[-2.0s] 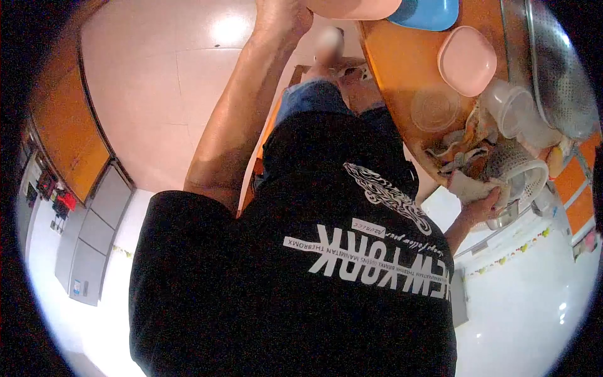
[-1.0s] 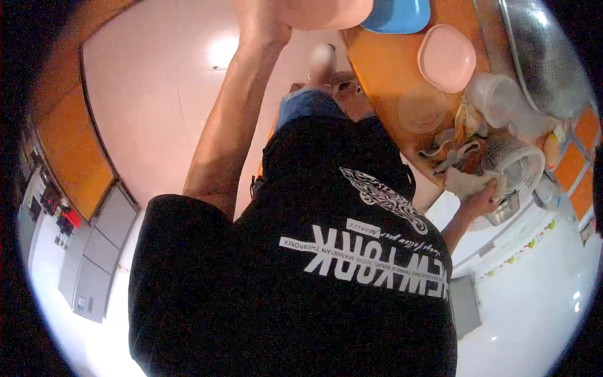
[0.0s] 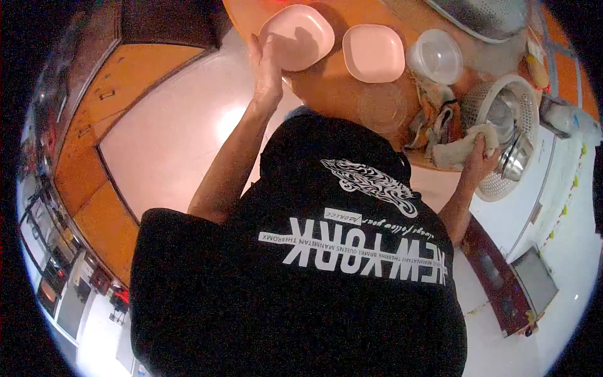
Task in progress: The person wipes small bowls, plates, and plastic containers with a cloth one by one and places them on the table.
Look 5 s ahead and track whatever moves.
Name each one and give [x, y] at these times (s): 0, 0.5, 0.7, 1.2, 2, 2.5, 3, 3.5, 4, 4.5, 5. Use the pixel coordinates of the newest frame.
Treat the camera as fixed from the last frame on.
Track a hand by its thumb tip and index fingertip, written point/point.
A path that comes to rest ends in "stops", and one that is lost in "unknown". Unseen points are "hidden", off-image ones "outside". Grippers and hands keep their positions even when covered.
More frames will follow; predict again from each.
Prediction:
pink square plate: [374, 53] [374, 53] [374, 53] [374, 48] [384, 59] [377, 67] [381, 64] [394, 73] [409, 85] [430, 79] [417, 83]
off-white wiping cloth: [463, 149] [463, 149] [462, 148] [461, 146] [463, 146] [463, 148] [463, 148] [422, 96] [461, 127] [391, 110] [433, 99]
left hand: [268, 37]/[265, 29] [300, 59]/[282, 30] [348, 87]/[359, 62] [363, 78]/[377, 66] [383, 85]/[376, 78] [386, 92]/[388, 78] [371, 61]/[369, 73] [418, 54]/[432, 54] [380, 21]/[392, 32] [387, 31]/[417, 52] [425, 103]/[431, 98]
right hand: [482, 136]/[488, 135] [481, 136]/[488, 136] [481, 137]/[487, 138] [479, 135]/[487, 136] [478, 136]/[488, 137] [480, 135]/[486, 136] [480, 136]/[489, 137] [428, 85]/[465, 58] [466, 114]/[473, 80] [393, 121]/[396, 89] [447, 88]/[466, 60]

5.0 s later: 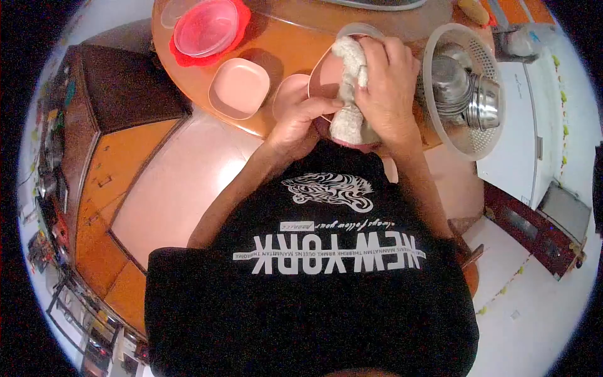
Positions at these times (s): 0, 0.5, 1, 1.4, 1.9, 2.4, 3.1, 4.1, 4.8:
pink square plate: [335, 83] [329, 64] [238, 97] [234, 95] [240, 88] [248, 77] [268, 41] [271, 37] [271, 37]
pink square plate: [291, 93] [291, 93] [291, 93] [291, 93] [291, 93] [291, 93] [291, 93] [293, 87] [323, 88]
off-white wiping cloth: [351, 90] [324, 115] [445, 108] [435, 118] [435, 120] [435, 119] [433, 120] [434, 118] [335, 78]
left hand: [339, 98]/[347, 89] [309, 85]/[317, 69] [197, 93]/[208, 83] [201, 95]/[212, 96] [212, 111]/[218, 113] [229, 98]/[236, 97] [254, 65]/[256, 65] [267, 98]/[265, 91] [301, 96]/[302, 96]
right hand: [362, 73]/[360, 40] [326, 113]/[322, 89] [463, 96]/[470, 90] [451, 103]/[453, 100] [450, 102]/[455, 101] [449, 101]/[458, 102] [449, 105]/[456, 104] [449, 107]/[457, 106] [347, 89]/[343, 59]

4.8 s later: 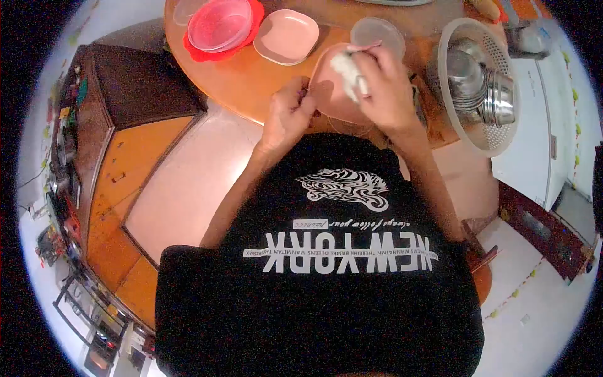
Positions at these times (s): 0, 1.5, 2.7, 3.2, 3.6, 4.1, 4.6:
pink square plate: [337, 85] [301, 73] [283, 39] stops
off-white wiping cloth: [350, 74] [366, 119] [458, 124] [455, 123] [454, 122] [454, 119] [442, 103]
left hand: [315, 93]/[316, 93] [285, 84]/[286, 91] [273, 65]/[280, 73] [284, 64]/[293, 70] [306, 90]/[310, 97] [465, 272]/[458, 252] [485, 363]/[489, 367]
right hand: [362, 85]/[358, 55] [374, 108]/[363, 85] [475, 109]/[476, 105] [471, 110]/[475, 108] [471, 109]/[475, 106] [470, 101]/[471, 97] [453, 83]/[460, 78]

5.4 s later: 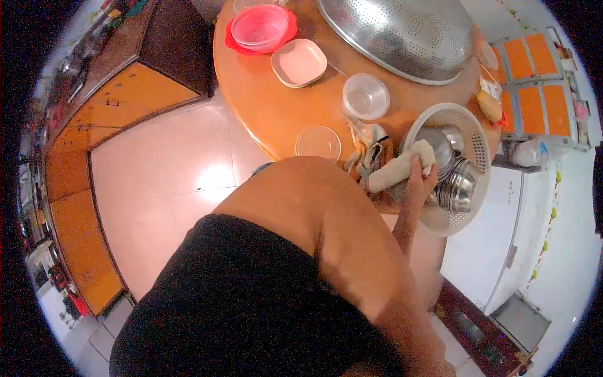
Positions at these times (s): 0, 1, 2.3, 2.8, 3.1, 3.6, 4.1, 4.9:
off-white wiping cloth: [402, 167] [404, 167] [404, 165] [405, 164] [409, 165] [440, 158] [446, 159] [446, 171]
clear round plastic container: [366, 97] [366, 97] [366, 97] [370, 98] [399, 114] [417, 163] [435, 187] [420, 132]
left hand: outside outside [359, 116]/[365, 110] [374, 114]/[377, 109] [398, 129]/[396, 124] [421, 173]/[422, 167] [433, 222]/[436, 216] [387, 109]/[389, 96]
right hand: [417, 155]/[422, 151] [418, 157]/[421, 151] [413, 158]/[419, 154] [412, 157]/[420, 153] [413, 161]/[424, 156] [435, 157]/[449, 134] [459, 152]/[438, 135] [455, 161]/[459, 147]

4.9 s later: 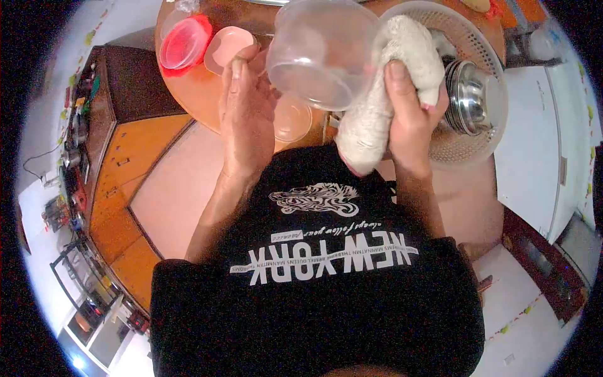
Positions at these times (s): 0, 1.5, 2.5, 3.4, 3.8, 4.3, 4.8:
off-white wiping cloth: [388, 85] [319, 94] [294, 108] [302, 97] [270, 104] [400, 120] [399, 119]
clear round plastic container: [322, 54] [302, 102] [254, 102] [276, 92] [220, 97] [148, 66] [176, 46]
left hand: [235, 63]/[257, 42] [283, 97]/[281, 66] [200, 101]/[233, 61] [214, 115]/[208, 62] [197, 111]/[207, 78] [135, 74]/[151, 64] [161, 48]/[163, 43]
right hand: [389, 65]/[395, 41] [299, 82]/[310, 46] [266, 93]/[283, 65] [280, 83]/[302, 64] [261, 93]/[275, 69] [413, 95]/[433, 92] [412, 96]/[429, 99]

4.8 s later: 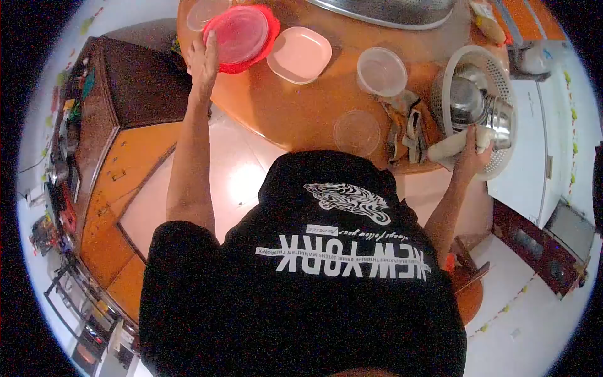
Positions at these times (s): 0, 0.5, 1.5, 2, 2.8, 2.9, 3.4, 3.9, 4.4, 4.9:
off-white wiping cloth: [459, 143] [458, 143] [455, 141] [454, 142] [457, 135] [455, 133] [418, 127] [424, 154] [396, 121] [403, 130]
clear round plastic container: [382, 72] [382, 72] [379, 76] [382, 78] [348, 51] [353, 51] [385, 107] [384, 146] [372, 74] [383, 97]
left hand: [211, 35]/[205, 31] [224, 59]/[212, 47] [364, 77]/[351, 76] [358, 76]/[349, 74] [331, 64]/[342, 78] [335, 62]/[349, 76] [362, 99]/[367, 111] [372, 106]/[374, 121] [336, 70]/[341, 80] [335, 77]/[344, 79]
right hand: [472, 128]/[479, 130] [470, 128]/[478, 131] [466, 127]/[476, 129] [466, 126]/[474, 129] [475, 126]/[484, 125] [474, 119]/[486, 114] [416, 101]/[434, 83] [412, 101]/[394, 92] [421, 103]/[418, 94] [411, 108]/[414, 97]

